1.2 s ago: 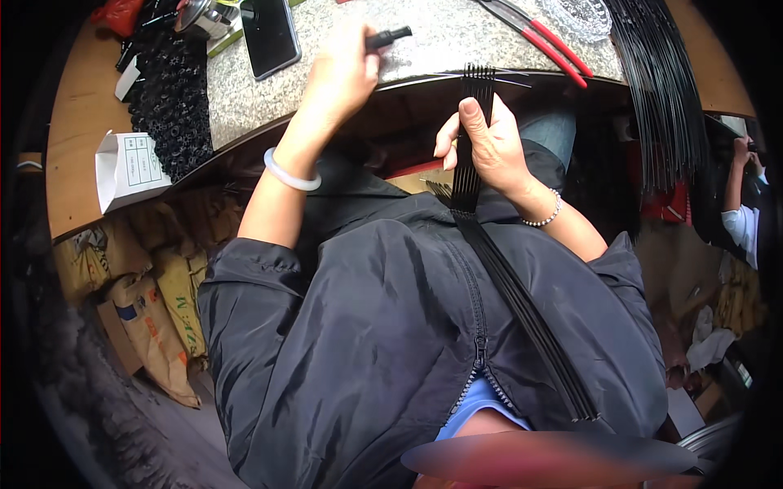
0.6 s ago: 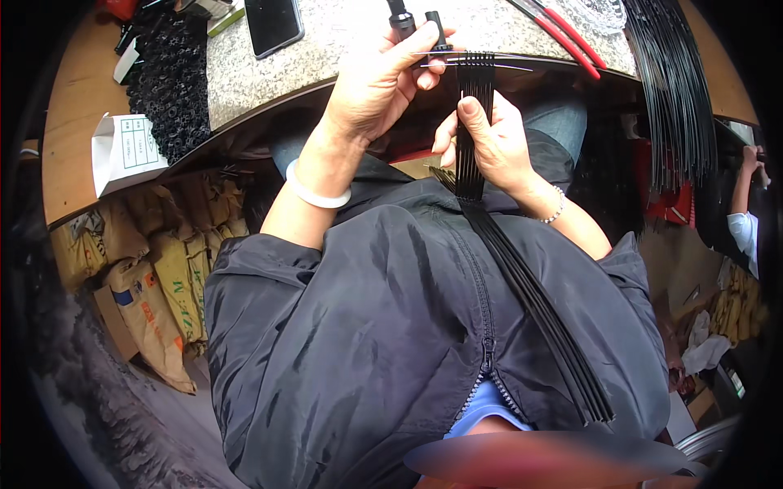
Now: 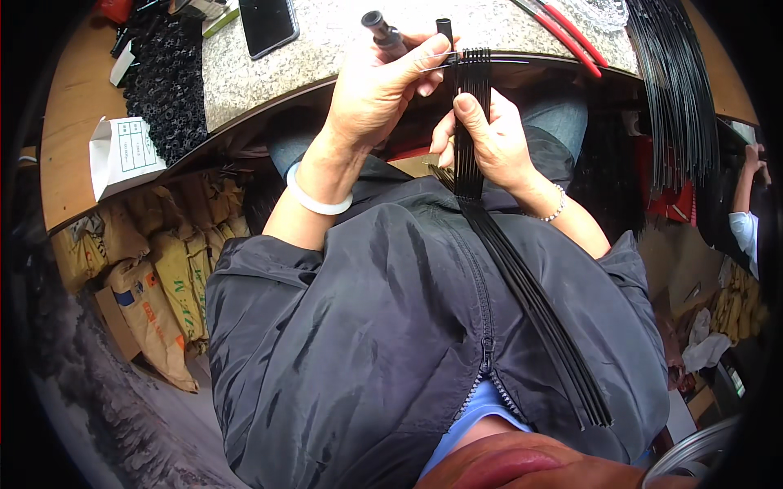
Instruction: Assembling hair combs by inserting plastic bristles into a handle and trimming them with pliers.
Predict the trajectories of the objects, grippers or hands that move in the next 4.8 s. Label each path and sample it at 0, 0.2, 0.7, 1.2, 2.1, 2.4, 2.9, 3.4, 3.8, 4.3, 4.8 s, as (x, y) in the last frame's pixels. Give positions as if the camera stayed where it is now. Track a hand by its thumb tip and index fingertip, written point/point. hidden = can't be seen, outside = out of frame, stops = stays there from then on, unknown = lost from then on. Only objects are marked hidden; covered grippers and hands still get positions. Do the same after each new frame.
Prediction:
black cylindrical plastic handle: (387, 37) (373, 55) (383, 62) (389, 56) (391, 53) (386, 55) (381, 50) (389, 77) (358, 17) (434, 17) (437, 22)
left hand: (434, 44)/(451, 41) (401, 47)/(442, 35) (451, 66)/(451, 40) (442, 63)/(452, 47) (434, 61)/(447, 55) (434, 61)/(448, 56) (424, 57)/(430, 66) (436, 61)/(421, 50) (349, 11)/outside outside (410, 1)/outside
right hand: (463, 95)/(442, 98) (465, 94)/(444, 96) (465, 94)/(441, 94) (478, 84)/(436, 103) (478, 76)/(435, 105) (474, 73)/(431, 108) (474, 69)/(425, 128) (474, 68)/(445, 127) (474, 70)/(444, 128) stops

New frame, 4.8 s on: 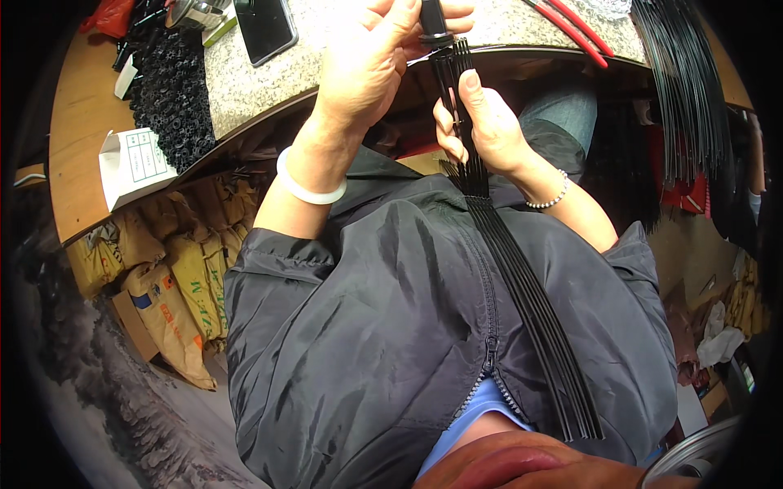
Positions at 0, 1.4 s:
black cylindrical plastic handle: (433, 20) (453, 20)
left hand: (403, 1)/outside (463, 66)/(466, 24)
right hand: (472, 68)/(444, 128) (488, 70)/(462, 127)

